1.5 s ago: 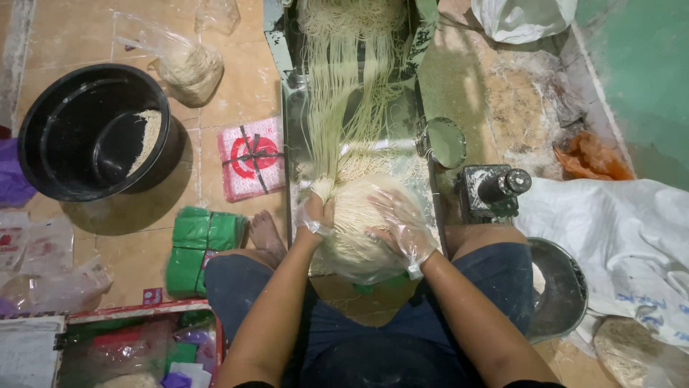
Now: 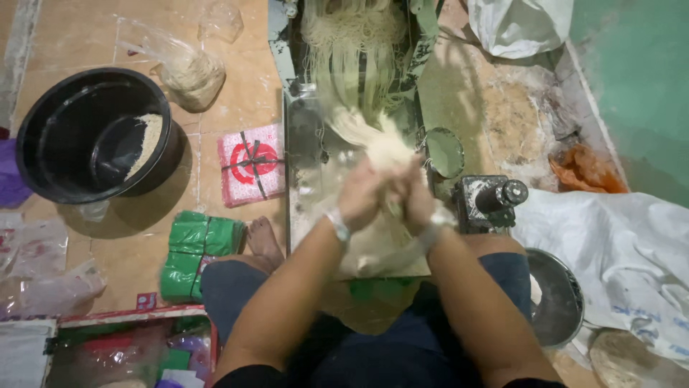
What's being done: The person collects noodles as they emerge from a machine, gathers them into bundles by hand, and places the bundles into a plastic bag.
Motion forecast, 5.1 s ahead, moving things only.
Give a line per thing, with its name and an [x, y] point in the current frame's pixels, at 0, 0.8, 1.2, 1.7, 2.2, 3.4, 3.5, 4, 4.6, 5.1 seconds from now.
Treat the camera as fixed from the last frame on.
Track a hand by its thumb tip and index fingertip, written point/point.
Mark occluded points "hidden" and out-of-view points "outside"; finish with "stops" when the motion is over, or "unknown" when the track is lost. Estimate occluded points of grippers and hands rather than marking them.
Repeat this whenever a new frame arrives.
clear plastic bag: [377, 239] [377, 236] [381, 237] [363, 238] [378, 234] [366, 234] [367, 238] [374, 237] [353, 244] [356, 239]
bundle of pale noodles: [385, 156] [340, 181] [390, 167] [368, 168] [351, 201] [355, 199] [354, 210] [361, 205] [347, 205] [341, 210]
left hand: [396, 175]/[396, 176] [274, 148]/[311, 143] [407, 191]/[412, 197] [347, 185]/[357, 175] [331, 168]/[333, 176] [335, 158]/[332, 166] [353, 204]/[346, 215] [346, 206]/[339, 194] [339, 194]/[341, 176] [327, 204]/[329, 195]
right hand: [416, 156]/[382, 160] [376, 214]/[378, 205] [387, 180]/[380, 177] [352, 167]/[358, 175] [379, 229]/[370, 201] [423, 229]/[417, 212] [420, 233]/[417, 209] [433, 209]/[398, 174] [361, 232]/[358, 180] [358, 256]/[352, 209]

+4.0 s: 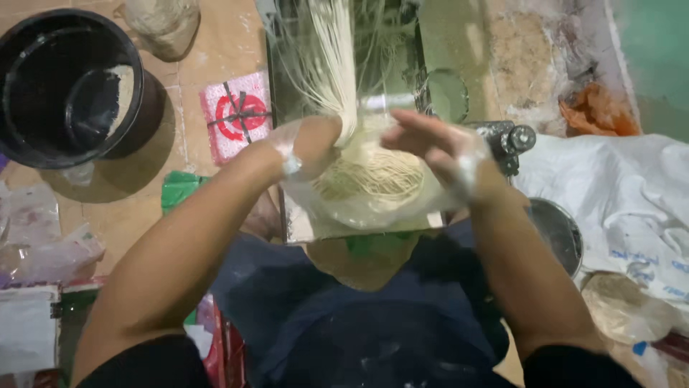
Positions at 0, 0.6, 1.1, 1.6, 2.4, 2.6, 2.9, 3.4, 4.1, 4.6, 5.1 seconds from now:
clear plastic bag: [368, 192] [347, 199] [351, 193] [346, 200] [353, 199] [359, 191] [353, 188] [358, 189] [357, 186] [359, 189] [359, 193]
bundle of pale noodles: [353, 156] [339, 156] [333, 162] [338, 130] [351, 109] [343, 105] [343, 147] [340, 151] [343, 146] [339, 152] [337, 160]
left hand: [337, 158]/[328, 145] [329, 144]/[331, 124] [318, 156]/[319, 146] [350, 124]/[347, 131] [331, 78]/[381, 107] [301, 26]/[341, 30] [314, 70]/[313, 75] [323, 156]/[308, 151] [333, 147]/[321, 148] [328, 150]/[316, 161] [327, 150]/[324, 153]
right hand: [435, 159]/[394, 118] [354, 187]/[348, 127] [354, 211]/[345, 161] [371, 189]/[351, 91] [331, 132]/[331, 127] [362, 160]/[363, 152] [409, 189]/[396, 162] [381, 170]/[364, 124] [397, 214]/[376, 133] [344, 188]/[343, 154] [344, 192]/[344, 159]

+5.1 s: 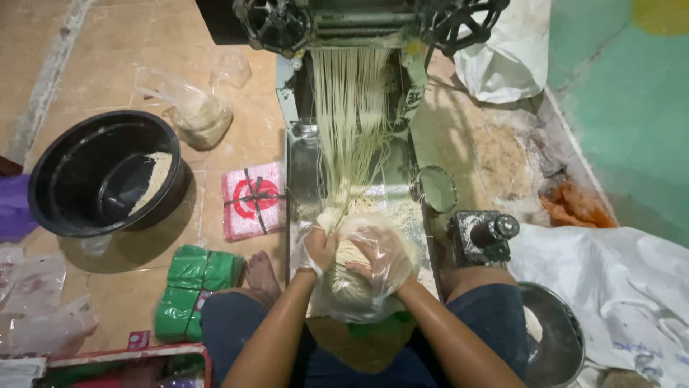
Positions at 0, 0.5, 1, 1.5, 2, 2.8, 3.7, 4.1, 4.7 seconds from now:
clear plastic bag: [361, 269] [362, 273] [358, 271] [369, 257] [356, 268] [363, 271] [362, 260] [360, 256] [343, 261]
bundle of pale noodles: [342, 239] [342, 244] [344, 245] [355, 208] [369, 227] [354, 245] [350, 231] [346, 232] [365, 229]
left hand: [334, 230]/[331, 232] [335, 236]/[331, 229] [336, 239]/[330, 238] [352, 199]/[357, 207] [322, 266]/[310, 271] [342, 240]/[342, 227] [333, 214]/[325, 210] [336, 228]/[334, 224] [332, 273]/[330, 249]
right hand: [347, 267]/[348, 239] [348, 272]/[349, 241] [347, 273]/[347, 242] [422, 212]/[387, 196] [417, 166]/[406, 164] [396, 252]/[406, 264] [376, 227]/[372, 214] [360, 243]/[356, 218] [405, 170]/[396, 179]

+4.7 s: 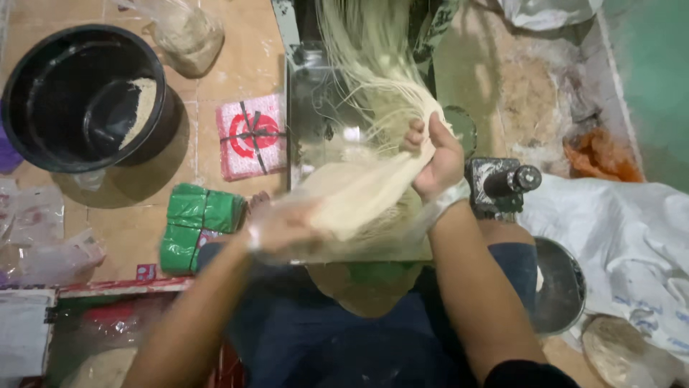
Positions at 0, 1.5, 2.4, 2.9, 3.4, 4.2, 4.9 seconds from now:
clear plastic bag: [350, 218] [367, 212] [374, 221] [363, 222] [354, 221] [369, 206] [358, 215]
bundle of pale noodles: [377, 183] [348, 178] [353, 188] [354, 155] [361, 168] [361, 137] [346, 189]
left hand: [337, 231]/[335, 202] [325, 193]/[322, 178] [339, 195]/[338, 172] [370, 151]/[368, 164] [309, 203]/[318, 192] [334, 49]/[342, 56] [314, 189]/[312, 179]
right hand: [431, 112]/[417, 123] [404, 207]/[388, 167] [430, 204]/[426, 146] [382, 153]/[368, 146] [425, 107]/[413, 109] [387, 201]/[387, 197] [394, 225]/[388, 197]

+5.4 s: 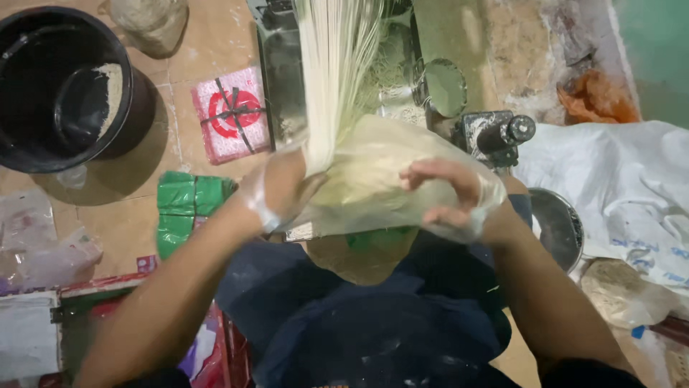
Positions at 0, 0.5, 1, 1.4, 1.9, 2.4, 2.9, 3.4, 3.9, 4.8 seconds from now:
clear plastic bag: [377, 183] [360, 173] [361, 168] [345, 175] [347, 174] [350, 170] [355, 173] [378, 178] [389, 199] hidden
bundle of pale noodles: [334, 156] [335, 148] [340, 120] [372, 126] [337, 83] [333, 145] [340, 158] [352, 158] [355, 160] [569, 191]
left hand: [325, 183]/[312, 165] [314, 146]/[303, 133] [349, 96]/[348, 108] [349, 173]/[352, 146] [315, 36]/[357, 39] [318, 94]/[313, 100] [313, 166]/[303, 148] [322, 153]/[308, 145] [318, 197]/[317, 195] [476, 217]/[471, 215]
right hand: [419, 208]/[408, 149] [439, 181]/[383, 84] [396, 121]/[369, 118] [411, 60]/[381, 49] [323, 115]/[328, 119] [404, 189]/[395, 162] [413, 179]/[387, 169] [299, 180]/[316, 145] [349, 173]/[353, 172] unknown

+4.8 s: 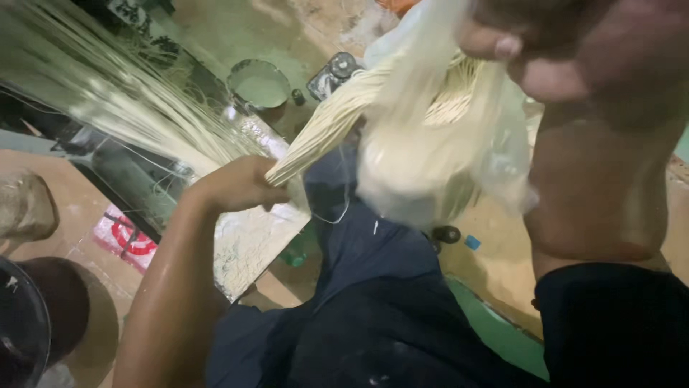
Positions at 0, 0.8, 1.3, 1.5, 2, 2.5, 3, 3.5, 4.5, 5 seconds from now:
clear plastic bag: hidden [451, 105] [456, 89] [456, 89] [456, 89] [456, 89] [456, 89] [463, 113] [450, 117] [382, 131]
bundle of pale noodles: [339, 116] [372, 154] [374, 170] [371, 176] [370, 174] [383, 161] [367, 110] [434, 119] [444, 128] [381, 130]
left hand: [286, 197]/[287, 196] [340, 203]/[335, 185] [359, 186]/[372, 167] [355, 194]/[360, 177] [339, 188]/[337, 188] [260, 148]/[256, 153] [402, 109]/[399, 99] [466, 112]/[455, 119] [421, 186]/[426, 181] [364, 192]/[386, 163]

